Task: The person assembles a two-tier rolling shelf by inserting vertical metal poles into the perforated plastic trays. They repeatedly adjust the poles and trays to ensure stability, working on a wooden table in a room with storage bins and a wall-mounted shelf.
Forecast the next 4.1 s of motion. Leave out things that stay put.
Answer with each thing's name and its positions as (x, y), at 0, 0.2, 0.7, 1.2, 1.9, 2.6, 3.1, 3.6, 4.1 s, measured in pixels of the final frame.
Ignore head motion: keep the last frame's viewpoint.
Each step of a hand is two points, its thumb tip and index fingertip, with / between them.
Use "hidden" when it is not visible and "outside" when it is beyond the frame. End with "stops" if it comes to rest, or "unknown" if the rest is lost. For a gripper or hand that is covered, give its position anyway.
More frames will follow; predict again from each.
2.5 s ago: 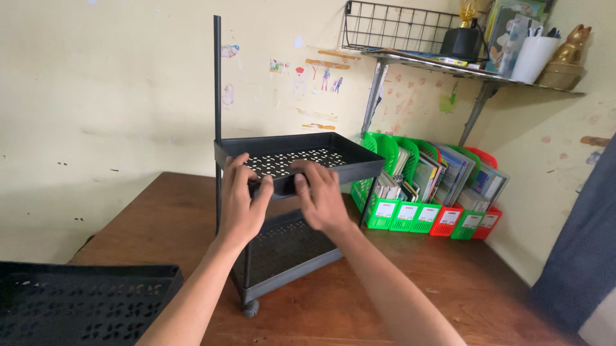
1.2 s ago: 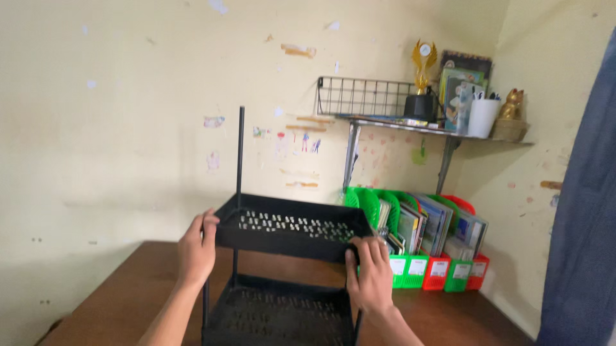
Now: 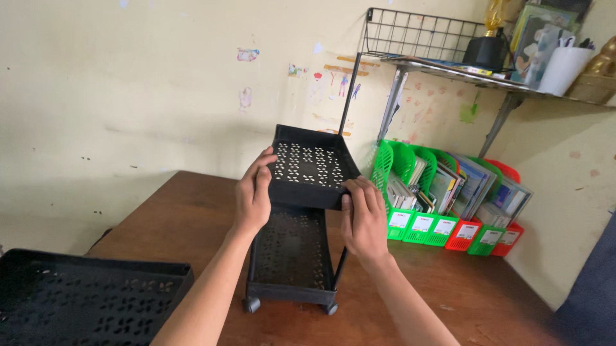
black metal pole: hidden hidden hidden outside outside (171, 265) (309, 204) (340, 180) (352, 181)
left hand: (265, 169)/(274, 160) (263, 168)/(271, 158) (218, 227)/(218, 213) (81, 302)/(84, 294) outside (135, 273)/(135, 264) (257, 206)/(263, 193) (284, 174)/(285, 171) (297, 180)/(290, 175)
right hand: (347, 197)/(348, 184) (343, 197)/(344, 185) (295, 212)/(295, 186) (133, 277)/(124, 270) outside (207, 266)/(215, 251) (347, 215)/(356, 201) (389, 192)/(395, 178) (370, 179)/(358, 176)

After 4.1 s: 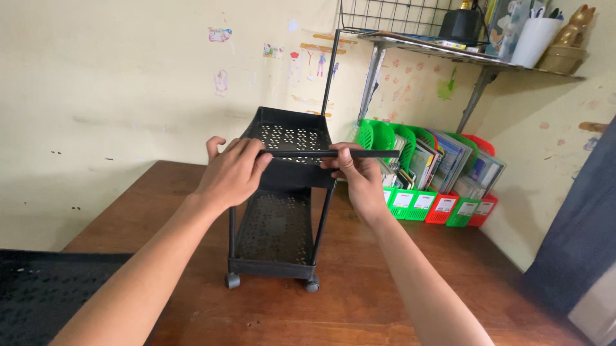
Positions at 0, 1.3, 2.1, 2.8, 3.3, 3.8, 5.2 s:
black metal pole: (322, 154) (344, 171) (390, 169) (361, 201) (337, 195) (343, 195) (315, 191)
left hand: (268, 157)/(261, 152) (296, 169)/(288, 171) (203, 145)/(207, 132) (313, 183)/(305, 157) (298, 172)/(296, 165) (244, 155)/(249, 135) (267, 174)/(264, 172)
right hand: (340, 151)/(330, 149) (332, 165)/(331, 152) (380, 158)/(376, 155) (347, 190)/(355, 170) (324, 182)/(325, 167) (334, 182)/(336, 170) (305, 189)/(296, 162)

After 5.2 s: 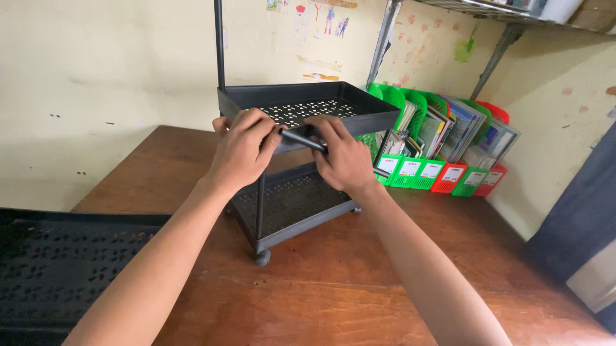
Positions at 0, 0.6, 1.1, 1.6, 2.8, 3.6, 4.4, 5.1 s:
black two-tier rolling shelf: (298, 163) (279, 156) (271, 156) (278, 160) (283, 152) (283, 151) (275, 146) (276, 149)
black metal pole: (329, 152) (376, 156) (319, 160) (364, 114) (347, 37) (340, 33) (354, 42) (340, 45)
left hand: (280, 133)/(276, 131) (197, 93)/(200, 96) (300, 134)/(302, 118) (305, 144)/(301, 130) (319, 139)/(313, 149) (321, 143)/(316, 145) (328, 147)/(324, 138) (324, 141)/(318, 144)
right hand: (319, 151)/(310, 121) (366, 151)/(361, 125) (312, 164)/(305, 124) (340, 88)/(329, 97) outside/(347, 37) (331, 22)/(338, 74) (328, 62)/(332, 92) (348, 7)/(342, 60)

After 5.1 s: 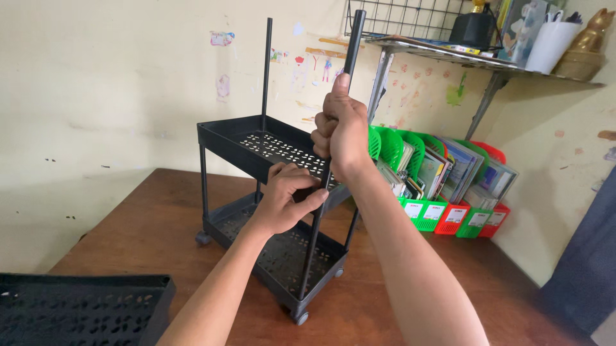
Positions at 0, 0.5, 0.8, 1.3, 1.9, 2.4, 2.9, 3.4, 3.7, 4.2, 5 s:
black two-tier rolling shelf: (277, 202) (281, 197) (279, 199) (284, 194) (288, 191) (286, 197) (282, 195) (281, 193) (280, 195) stops
black metal pole: (341, 106) (339, 104) (343, 107) (348, 93) (346, 95) (345, 102) (343, 109) (344, 100) (342, 103) (336, 101) (336, 97)
left hand: (326, 194)/(320, 195) (329, 193)/(317, 191) (331, 196)/(311, 202) (334, 192)/(319, 196) (330, 187)/(306, 200) (331, 203)/(311, 198) (332, 206)/(322, 184) (334, 210)/(317, 179) (329, 206)/(319, 182) (328, 204)/(303, 193) (327, 202)/(301, 192)
right hand: (348, 73)/(343, 119) (336, 68)/(328, 117) (349, 72)/(348, 117) outside/(354, 16) outside/(358, 27) (385, 1)/(359, 53) (312, 125)/(330, 143) (318, 121)/(319, 148) (308, 129)/(325, 146) (326, 61)/(331, 102) (330, 64)/(346, 101)

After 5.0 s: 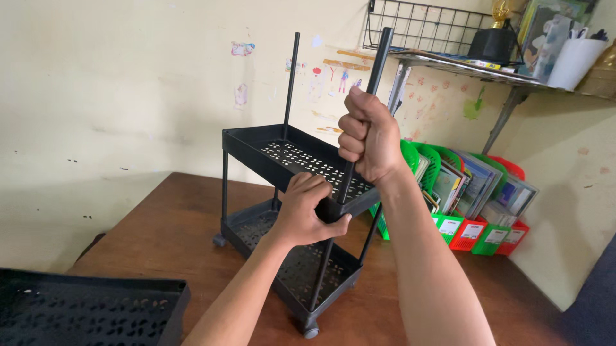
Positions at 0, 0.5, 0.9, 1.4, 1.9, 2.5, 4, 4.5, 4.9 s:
black two-tier rolling shelf: (296, 210) (299, 210) (302, 209) (305, 212) (296, 212) (283, 220) (292, 224) stops
black metal pole: (363, 117) (363, 116) (365, 116) (353, 112) (273, 91) (210, 87) (240, 88) (233, 98) (233, 98)
left hand: (346, 218)/(321, 207) (346, 220)/(321, 208) (343, 219)/(323, 205) (339, 215)/(325, 199) (270, 177)/(269, 162) (290, 198)/(290, 180) (202, 163)/(216, 146) (207, 198)/(205, 180) (195, 261)/(195, 242)
right hand: (359, 87)/(372, 122) outside/(390, 44) (402, 15)/(393, 57) (382, 75)/(347, 93) (355, 180)/(348, 185) (297, 230)/(294, 189) (395, 209)/(413, 187) (406, 210)/(422, 189) (275, 258)/(266, 242)

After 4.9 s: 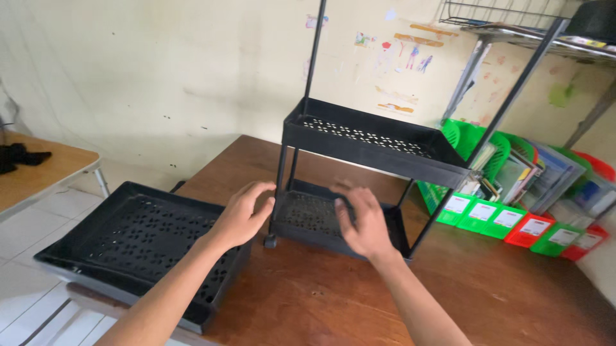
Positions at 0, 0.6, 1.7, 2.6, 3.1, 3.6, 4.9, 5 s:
black two-tier rolling shelf: (356, 181) (356, 181) (356, 181) (356, 181) (356, 181) (356, 181) (374, 180) (372, 182)
black metal pole: (316, 46) (316, 46) (316, 46) (316, 46) (316, 46) (316, 46) (431, 55) (436, 58)
black metal pole: hidden (167, 284) (157, 248) (393, 166) (412, 155) (511, 138) (444, 155) (447, 153)
left hand: (274, 198)/(274, 184) (171, 241)/(173, 229) (147, 259)/(142, 253) (330, 160)/(331, 148) (352, 146)/(354, 135) (413, 191)/(409, 165) (356, 143)/(357, 127) (349, 140)/(353, 123)
right hand: (341, 205)/(335, 190) (188, 242)/(189, 235) (180, 240)/(188, 239) (440, 185)/(449, 173) (465, 177)/(473, 164) (505, 138)/(488, 134) (444, 163)/(451, 159) (445, 160)/(448, 158)

